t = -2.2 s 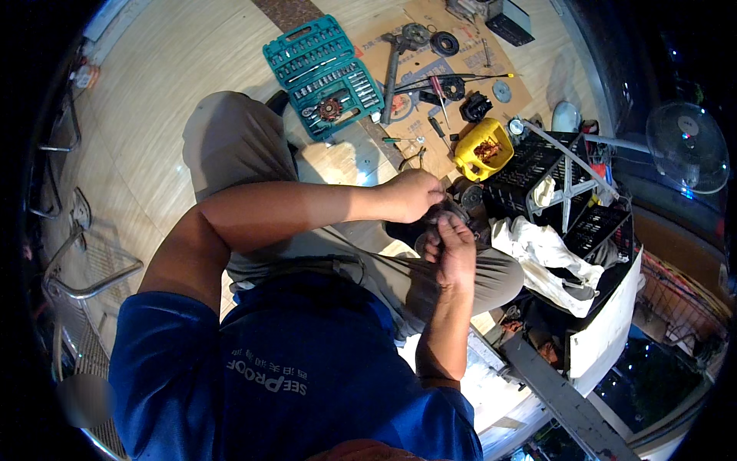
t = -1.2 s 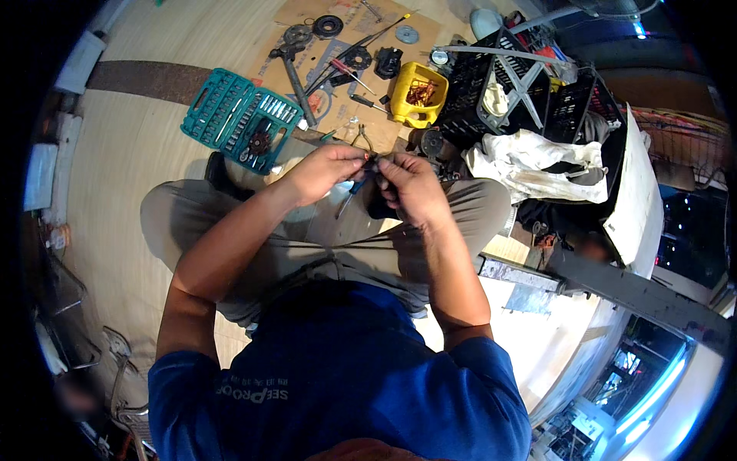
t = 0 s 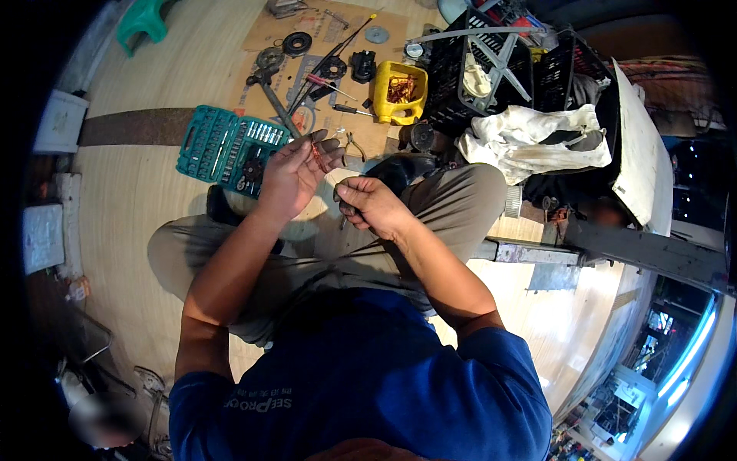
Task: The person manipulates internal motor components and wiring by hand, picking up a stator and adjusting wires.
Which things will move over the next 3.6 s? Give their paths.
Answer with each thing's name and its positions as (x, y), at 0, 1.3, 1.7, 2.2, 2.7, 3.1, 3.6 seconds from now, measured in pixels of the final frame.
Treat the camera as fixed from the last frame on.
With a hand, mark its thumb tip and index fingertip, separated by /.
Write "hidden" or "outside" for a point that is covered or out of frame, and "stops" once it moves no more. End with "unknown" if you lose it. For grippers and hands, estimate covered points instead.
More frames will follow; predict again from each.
copper wire bundle: (317, 152) (332, 160) (337, 173) (321, 167) (287, 143) (239, 125) hidden
small dark motor part: (343, 199) (374, 193) (363, 186) (344, 189) (377, 260) (460, 260) (554, 361)
left hand: (310, 144)/(326, 136) (322, 158)/(339, 164) (333, 182)/(333, 176) (311, 148)/(322, 146) (281, 124)/(292, 124) (227, 105)/(237, 102) (134, 90)/(129, 91)
right hand: (338, 187)/(340, 198) (362, 178)/(366, 186) (350, 171)/(349, 177) (337, 179)/(332, 185) (385, 265)/(380, 268) (463, 268)/(461, 270) (553, 355)/(552, 362)

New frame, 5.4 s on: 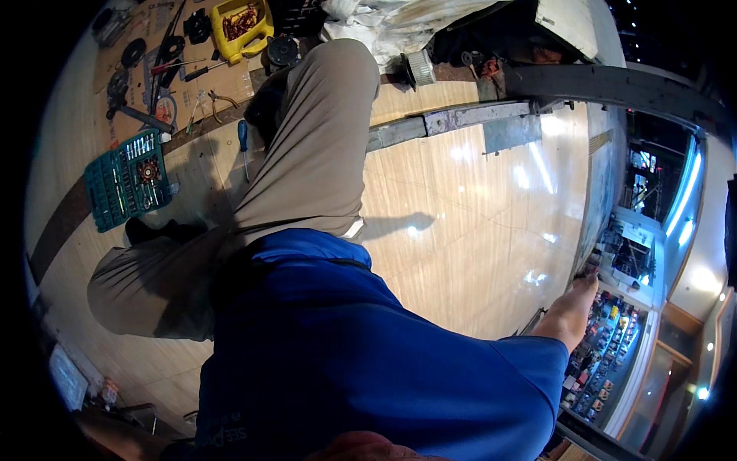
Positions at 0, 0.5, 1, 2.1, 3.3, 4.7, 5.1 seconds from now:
copper wire bundle: hidden hidden hidden hidden (73, 151) (53, 201) (56, 165)
small dark motor part: hidden (552, 190) hidden hidden (81, 123) (67, 188) (63, 148)
right hand: (592, 270)/(590, 267) (564, 169)/(560, 172) unknown

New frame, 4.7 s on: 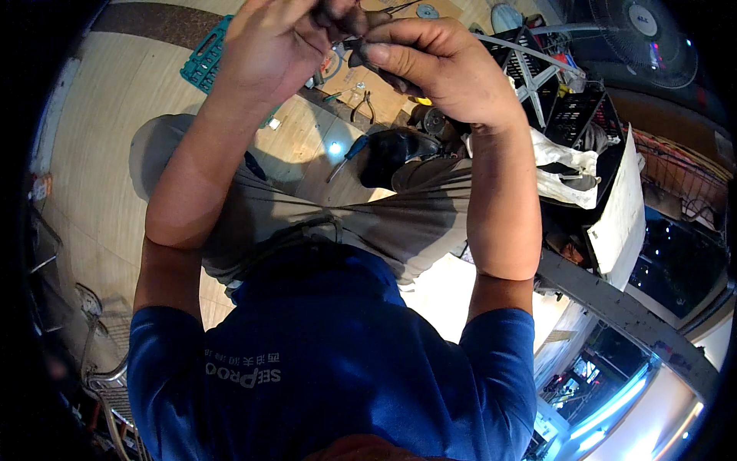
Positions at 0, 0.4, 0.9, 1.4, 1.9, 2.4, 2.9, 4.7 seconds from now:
copper wire bundle: (340, 32) (374, 21) (342, 15) (379, 68) (339, 44) (362, 43) (359, 35) (353, 52)
small dark motor part: (359, 53) (387, 25) (346, 49) (385, 60) hidden hidden hidden (363, 59)
left hand: outside (366, 16)/(373, 35) outside (369, 68)/(368, 79) (341, 10)/(358, 15) (358, 51)/(360, 54) (344, 34)/(358, 31) (339, 55)/(350, 52)
right hand: (368, 53)/(357, 53) (393, 21)/(392, 28) (340, 46)/(333, 47) (370, 72)/(367, 68) (349, 76)/(348, 77) (373, 55)/(382, 56) (365, 65)/(372, 62) (364, 66)/(365, 67)

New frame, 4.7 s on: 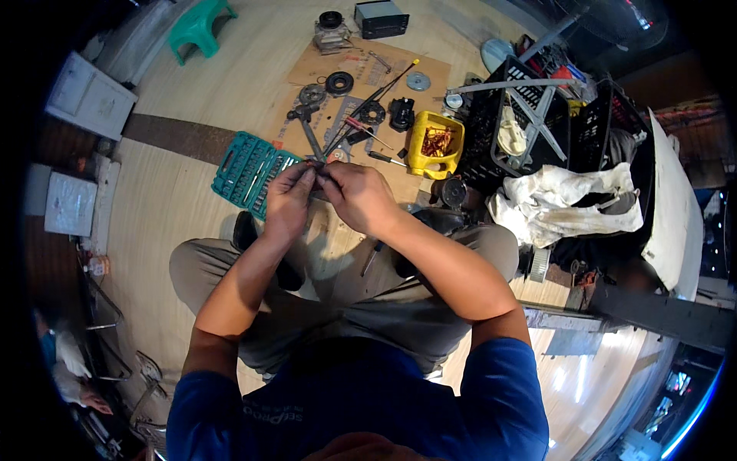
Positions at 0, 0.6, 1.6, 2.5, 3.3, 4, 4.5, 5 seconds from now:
copper wire bundle: (318, 168) (297, 178) (324, 180) (340, 178) (347, 197) (344, 195) (347, 200) (349, 206)
small dark motor part: (324, 175) (318, 182) (341, 164) (346, 179) (353, 190) (358, 181) stops
left hand: (310, 173)/(320, 166) (282, 152)/(294, 153) (315, 168)/(332, 171) (333, 179)/(337, 201) (342, 201)/(347, 222) (343, 199)/(354, 218) (336, 190)/(365, 201) (338, 204)/(359, 221)
right hand: (324, 183)/(330, 181) (318, 195)/(321, 194) (334, 181)/(336, 172) (343, 182)/(331, 173) (348, 196)/(338, 191) (341, 187)/(337, 190) (360, 168)/(351, 172) (356, 172)/(353, 182)

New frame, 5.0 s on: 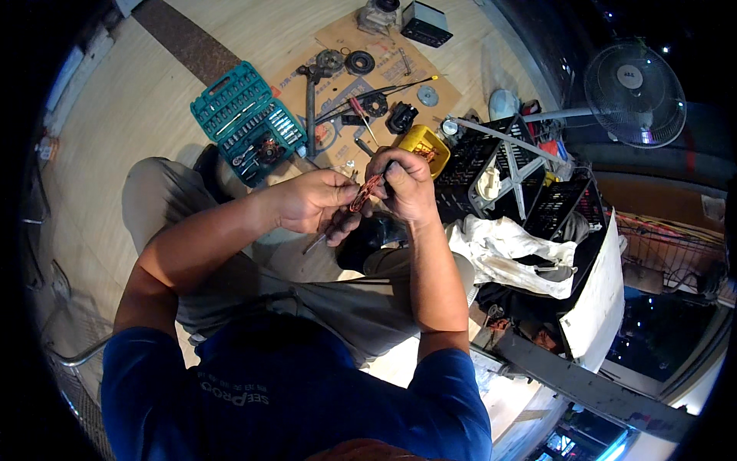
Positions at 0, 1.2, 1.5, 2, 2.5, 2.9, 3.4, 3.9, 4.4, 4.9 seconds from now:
copper wire bundle: (365, 192) (381, 184) (381, 173) (376, 166) (383, 162) (365, 161) (365, 164) (364, 166) (365, 157) (365, 158)
small dark motor part: (389, 175) (399, 173) (397, 169) (390, 165) (375, 175) (368, 166) (378, 161) (379, 164) (379, 157) (384, 164)
left hand: (353, 186)/(365, 209) (364, 185)/(370, 207) (367, 181)/(367, 201) (366, 183)/(353, 186) (361, 175)/(357, 199) (354, 173)/(345, 173) (357, 175)/(354, 183) (357, 172)/(353, 183) (357, 166)/(353, 164) (348, 165)/(343, 161)
right hand: (393, 167)/(375, 171) (409, 161)/(384, 163) (406, 154)/(386, 153) (397, 142)/(384, 149) (369, 170)/(368, 172) (364, 159)/(359, 161) (378, 152)/(371, 162) (385, 150)/(371, 163) (384, 142)/(372, 154) (384, 147)/(375, 165)

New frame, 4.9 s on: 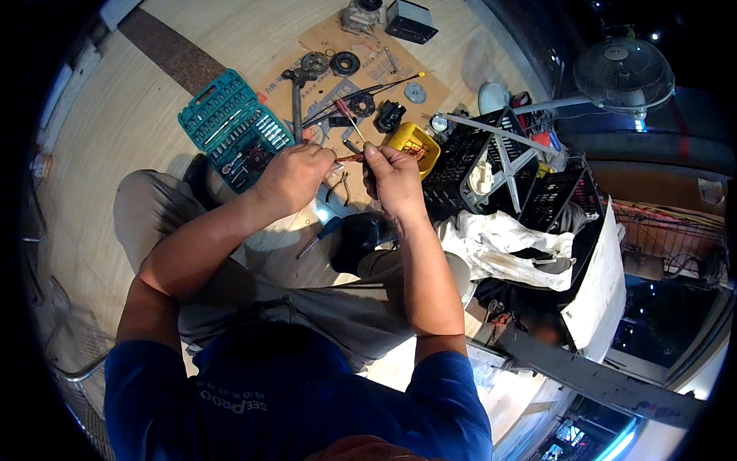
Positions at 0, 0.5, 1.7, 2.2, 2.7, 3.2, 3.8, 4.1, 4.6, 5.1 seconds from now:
copper wire bundle: (349, 159) (343, 174) (327, 144) (312, 123) (329, 163) (335, 157) (339, 162) (337, 157) (336, 160) (332, 177)
small dark motor part: (368, 164) (362, 156) (330, 159) (323, 154) (337, 165) (350, 157) (350, 160) (350, 160) (344, 166) (343, 170)
left hand: (332, 167)/(327, 164) (339, 176)/(340, 189) (320, 136)/(326, 134) (316, 137)/(321, 138) (310, 155)/(321, 144) (319, 161)/(330, 151) (314, 172)/(327, 162) (326, 160)/(326, 154) (327, 163)/(325, 158) (315, 178)/(310, 176)
right hand: (367, 147)/(360, 166) (357, 154)/(365, 165) (323, 163)/(322, 160) (322, 165)/(329, 169) (341, 174)/(343, 169) (346, 167)/(352, 162) (349, 167)/(356, 166) (345, 167)/(352, 167) (343, 176)/(345, 170) (343, 177)/(351, 175)

